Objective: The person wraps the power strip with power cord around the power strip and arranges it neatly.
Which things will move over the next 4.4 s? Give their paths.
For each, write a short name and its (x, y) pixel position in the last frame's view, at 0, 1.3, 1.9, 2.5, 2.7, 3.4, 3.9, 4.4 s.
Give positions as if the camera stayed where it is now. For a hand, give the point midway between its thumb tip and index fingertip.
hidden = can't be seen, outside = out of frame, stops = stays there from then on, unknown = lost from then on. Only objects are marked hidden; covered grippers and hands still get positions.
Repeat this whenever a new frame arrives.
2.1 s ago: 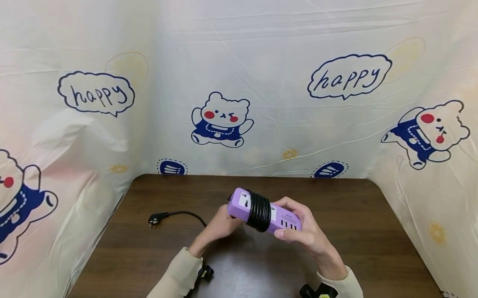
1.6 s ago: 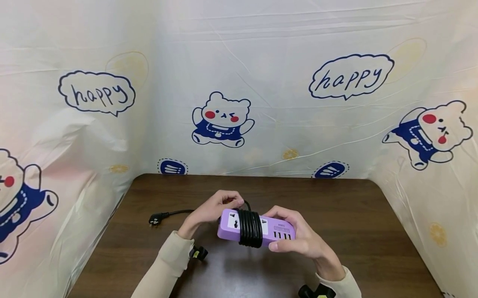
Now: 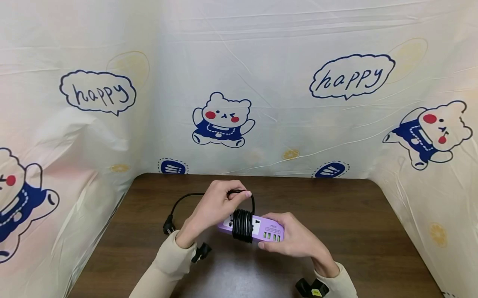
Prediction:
purple power strip with black cord: (249, 227) (244, 229) (249, 222) (255, 210) (256, 208) (258, 206) (258, 206) (276, 195)
left hand: (242, 197) (244, 203) (240, 214) (241, 221) (242, 221) (246, 227) (248, 229) (256, 233)
right hand: (251, 236) (245, 242) (248, 233) (253, 222) (255, 220) (255, 217) (255, 217) (272, 209)

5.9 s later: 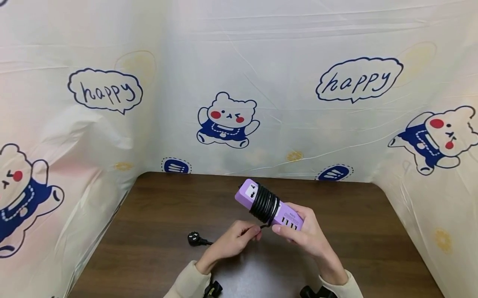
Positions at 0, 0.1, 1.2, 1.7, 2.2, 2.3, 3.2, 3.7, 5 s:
purple power strip with black cord: (269, 207) (269, 208) (273, 209) (270, 211) (260, 216) (258, 218) (249, 236) (246, 234) (252, 217)
left hand: (252, 236) (250, 232) (239, 228) (235, 222) unknown
right hand: (268, 221) (268, 222) (276, 228) (272, 227) (261, 230) (259, 232) (249, 248) (247, 249) (248, 231)

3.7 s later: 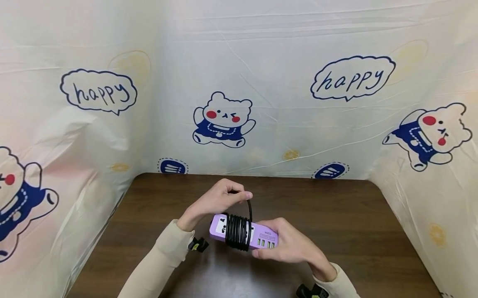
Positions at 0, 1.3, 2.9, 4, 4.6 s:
purple power strip with black cord: (243, 233) (249, 216) (262, 201) (268, 199) (270, 199)
left hand: (235, 201) (245, 212) (253, 231) unknown
right hand: (245, 248) (245, 230) (262, 211) (269, 210) (273, 212)

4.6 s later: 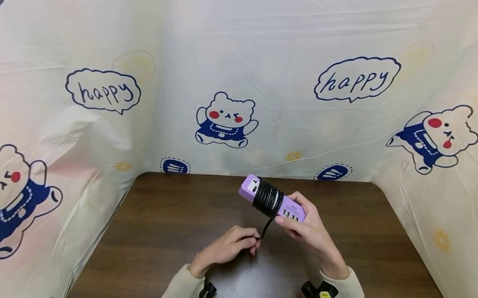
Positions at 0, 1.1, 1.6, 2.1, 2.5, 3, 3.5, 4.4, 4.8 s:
purple power strip with black cord: (272, 200) (258, 219) (252, 227) (247, 231) (242, 237) (241, 236) (241, 234) (250, 218) (250, 217)
left hand: (250, 244) (242, 230) (245, 221) (245, 210) (243, 212) (242, 213) (241, 214) (253, 220) (258, 224)
right hand: (274, 213) (262, 228) (257, 236) (252, 240) (246, 244) (244, 243) (244, 242) (253, 228) (256, 226)

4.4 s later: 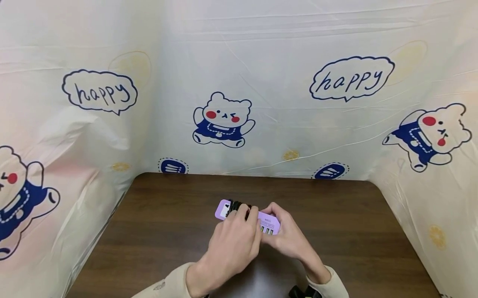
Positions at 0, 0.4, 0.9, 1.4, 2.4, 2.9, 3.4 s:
left hand: (250, 218) (255, 223) (254, 227) (246, 222) (246, 223) (245, 221) (238, 216)

